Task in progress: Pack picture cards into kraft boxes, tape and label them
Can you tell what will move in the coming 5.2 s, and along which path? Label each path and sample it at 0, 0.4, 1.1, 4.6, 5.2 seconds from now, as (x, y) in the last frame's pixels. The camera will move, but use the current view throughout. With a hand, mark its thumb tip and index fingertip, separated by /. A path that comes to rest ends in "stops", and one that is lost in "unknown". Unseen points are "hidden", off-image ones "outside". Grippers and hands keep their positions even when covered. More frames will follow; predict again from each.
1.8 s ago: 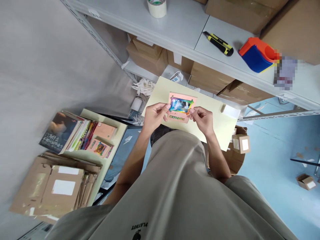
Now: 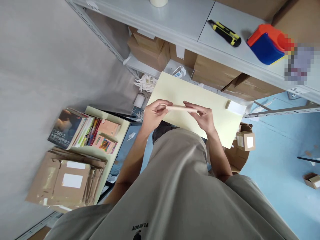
pink picture card pack: (180, 109) (177, 102) (165, 94) (168, 85) (168, 85)
white foam wrapping sheet: hidden hidden hidden (107, 77) (136, 78)
left hand: (173, 108)/(169, 106) (168, 104)/(163, 105) (158, 98)/(159, 94) (115, 88)/(110, 93) unknown
right hand: (187, 110)/(183, 108) (182, 107)/(181, 102) (166, 94)/(169, 97) (113, 68)/(123, 71) (152, 83)/(153, 73)

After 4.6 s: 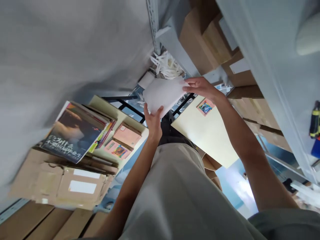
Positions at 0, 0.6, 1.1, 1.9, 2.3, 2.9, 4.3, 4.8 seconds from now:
pink picture card pack: (206, 106) (206, 106) (206, 106) (206, 106) (206, 106) (206, 106) (227, 140) (219, 142)
white foam wrapping sheet: (163, 95) (203, 125) (212, 132) (207, 131) (203, 131) (201, 130) (199, 127) (199, 127)
right hand: (177, 88)/(180, 85) (223, 139)/(221, 117) (234, 154)/(236, 136) (233, 142)/(232, 135) (230, 142)/(229, 137) (207, 143)/(215, 139) (218, 149)/(217, 144) (224, 151)/(223, 148)

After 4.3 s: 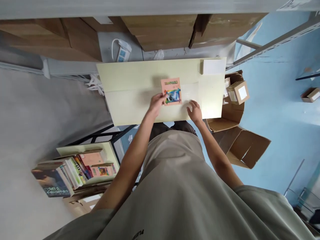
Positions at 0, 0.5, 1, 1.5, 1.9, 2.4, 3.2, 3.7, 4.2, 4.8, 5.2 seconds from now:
pink picture card pack: (171, 91) (179, 99) (178, 100) (178, 96) (178, 100) (177, 94) (164, 101) (163, 98) (163, 101) stops
white foam wrapping sheet: (150, 103) (150, 103) (151, 105) (147, 104) (147, 104) (145, 103) (138, 104) (139, 107) (129, 108) stops
yellow and black utility knife: outside outside outside outside outside outside outside outside outside outside (163, 79)
left hand: (168, 92)/(166, 97) (177, 103)/(176, 104) (174, 104)/(173, 103) (173, 101)/(173, 103) (170, 102)/(171, 102) (182, 105)/(179, 100) (166, 110)/(167, 117) (157, 112)/(158, 106) (136, 63)/(140, 55) (96, 33)/(102, 23) (150, 104)/(153, 98)
right hand: (187, 107)/(186, 102) (197, 103)/(197, 99) (192, 102)/(193, 105) (175, 106)/(174, 106) (183, 96)/(183, 96) (176, 95)/(179, 92) (161, 89)/(161, 87) (167, 109)/(161, 104) (140, 55)/(133, 37) outside (161, 85)/(163, 74)

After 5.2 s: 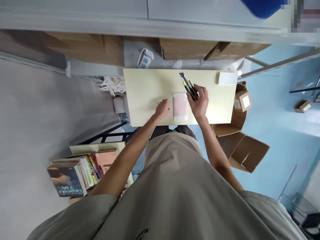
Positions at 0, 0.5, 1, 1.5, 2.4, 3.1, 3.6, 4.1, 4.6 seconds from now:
pink picture card pack: (181, 106) (181, 106) (181, 106) (181, 106) (181, 106) (181, 106) (181, 106) (181, 105) (190, 102)
white foam wrapping sheet: (156, 109) (156, 109) (156, 109) (156, 109) (156, 109) (156, 109) (156, 109) (183, 106) (193, 103)
yellow and black utility knife: (190, 87) (181, 104) (175, 100) (174, 106) (182, 109) outside outside stops
left hand: (168, 108)/(170, 102) (170, 108)/(172, 102) (167, 107)/(171, 98) (167, 106)/(171, 98) (168, 107)/(170, 97) (182, 54)/(185, 13) (172, 106)/(170, 99) (181, 115)/(178, 108) (189, 106)/(184, 102)
right hand: (189, 93)/(190, 83) (181, 109)/(182, 104) (176, 105)/(176, 101) (177, 111)/(175, 107) (186, 114)/(184, 108) outside (187, 87)/(184, 83) (187, 108)/(187, 109) (193, 106)/(193, 103)

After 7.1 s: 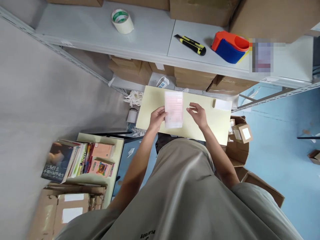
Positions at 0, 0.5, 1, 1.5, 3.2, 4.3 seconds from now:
pink picture card pack: (174, 109) (152, 105) (149, 98) stops
white foam wrapping sheet: (174, 109) (152, 105) (149, 98) stops
kraft box with white labels: (69, 213) (69, 213) (69, 213) (69, 213) (60, 221) (141, 152)
left hand: (169, 113)/(168, 108) (148, 108)/(150, 104) (143, 107)/(144, 102) (127, 134)/(127, 128) outside (113, 165)/(109, 161)
right hand: (185, 108)/(186, 105) (154, 107)/(157, 106) unknown

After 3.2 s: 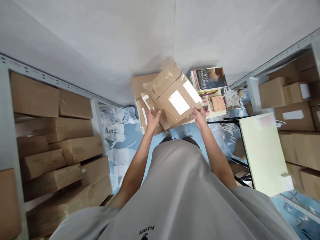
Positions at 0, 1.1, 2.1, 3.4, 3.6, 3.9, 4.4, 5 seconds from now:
kraft box with white labels: (174, 98) (268, 144) (284, 152) (294, 156) (288, 154) (294, 156) (292, 155) (294, 157)
left hand: (161, 109)/(156, 107) (253, 127)/(249, 122) (270, 137)/(273, 137) (287, 144)/(273, 139) (281, 143)/(272, 138) (278, 143)/(276, 143) (276, 145)/(281, 138) (276, 145)/(278, 143)
right hand: (191, 105)/(193, 105) (286, 165)/(276, 161) (290, 165)/(282, 163) (303, 169)/(287, 161) (294, 164)/(281, 160) (298, 167)/(285, 165) (293, 164)/(290, 164) (297, 167)/(284, 164)

